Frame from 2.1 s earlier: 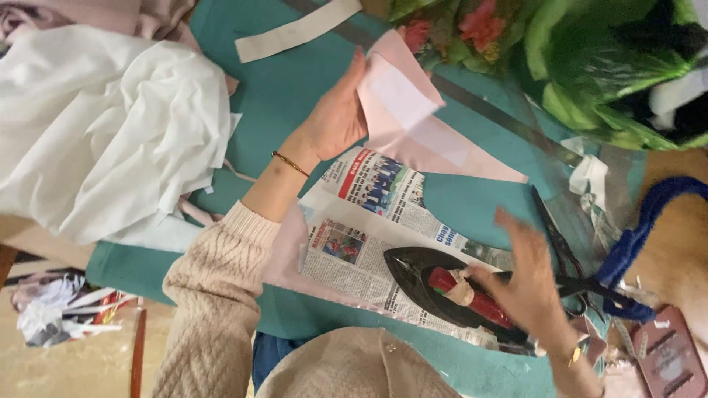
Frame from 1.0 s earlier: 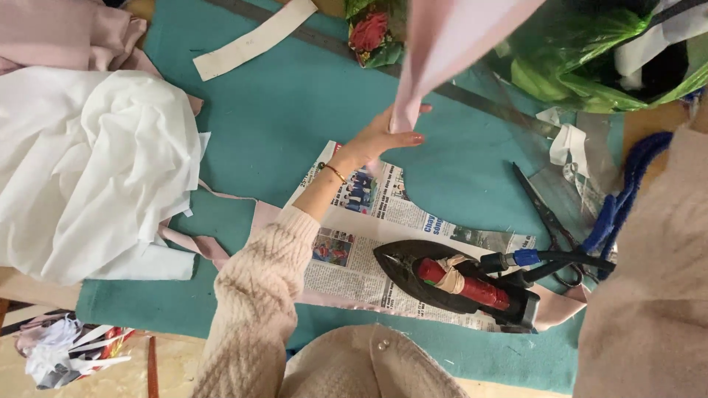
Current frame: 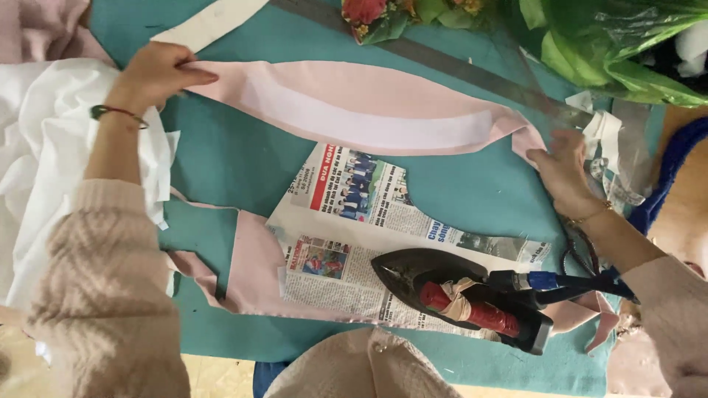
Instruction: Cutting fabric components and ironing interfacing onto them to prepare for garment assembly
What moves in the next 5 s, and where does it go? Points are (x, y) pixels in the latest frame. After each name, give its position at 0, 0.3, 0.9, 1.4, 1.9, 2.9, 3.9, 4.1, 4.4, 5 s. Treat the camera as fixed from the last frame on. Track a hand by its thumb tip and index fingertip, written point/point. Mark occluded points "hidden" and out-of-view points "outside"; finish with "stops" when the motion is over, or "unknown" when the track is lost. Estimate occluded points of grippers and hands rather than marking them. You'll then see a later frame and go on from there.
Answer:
curved pink fabric piece with white interfacing strip: (365, 106) (334, 96) (351, 95) (348, 109) stops
black steam iron with red handle: (458, 301) (458, 301) (458, 301) (458, 301) (457, 297) (454, 293) (458, 289) (456, 290) (450, 296) (383, 284)
left hand: (214, 75)/(176, 74) (173, 51)/(157, 55) (283, 92)/(290, 63) (385, 169)/(394, 137) (361, 208)/(351, 163) (346, 343)/(344, 307) (334, 346)/(316, 317) (334, 339)/(319, 312) stops
right hand: (529, 151)/(552, 136) (485, 167)/(473, 133) (470, 168)/(480, 163) (517, 190)/(524, 178) (455, 319)/(440, 272) (439, 298)/(450, 280) (440, 290)/(455, 274) (441, 293)/(449, 274) (434, 296)/(439, 284) (363, 291)/(362, 282)

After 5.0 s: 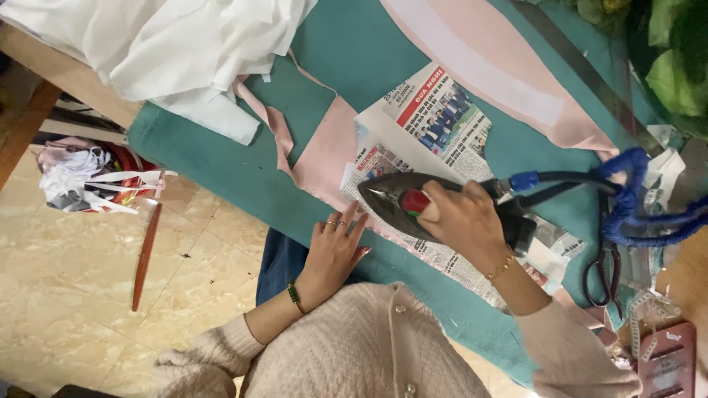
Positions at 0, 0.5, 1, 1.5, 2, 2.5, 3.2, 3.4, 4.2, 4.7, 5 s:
black steam iron with red handle: (442, 210) (432, 199) (433, 199) (433, 199) (421, 194) (405, 189) (409, 188) (413, 188) stops
left hand: (365, 248)/(366, 217) (373, 246)/(370, 235) (410, 280)/(390, 275) (412, 276)/(396, 270) (411, 273)/(397, 269) (412, 273)/(399, 268) (408, 269)/(411, 267) (404, 267)/(420, 263) (400, 264)/(406, 266) (369, 209)/(375, 178) (389, 230)/(403, 223)
right hand: (422, 209)/(429, 197) (411, 208)/(417, 190) (412, 201)/(414, 185) (412, 208)/(414, 184) (399, 202)/(401, 177) (385, 197)/(386, 171) (378, 189)/(385, 170) (389, 176)/(390, 173) (368, 192)/(377, 158) (373, 236)/(374, 216) (391, 272)/(386, 256)

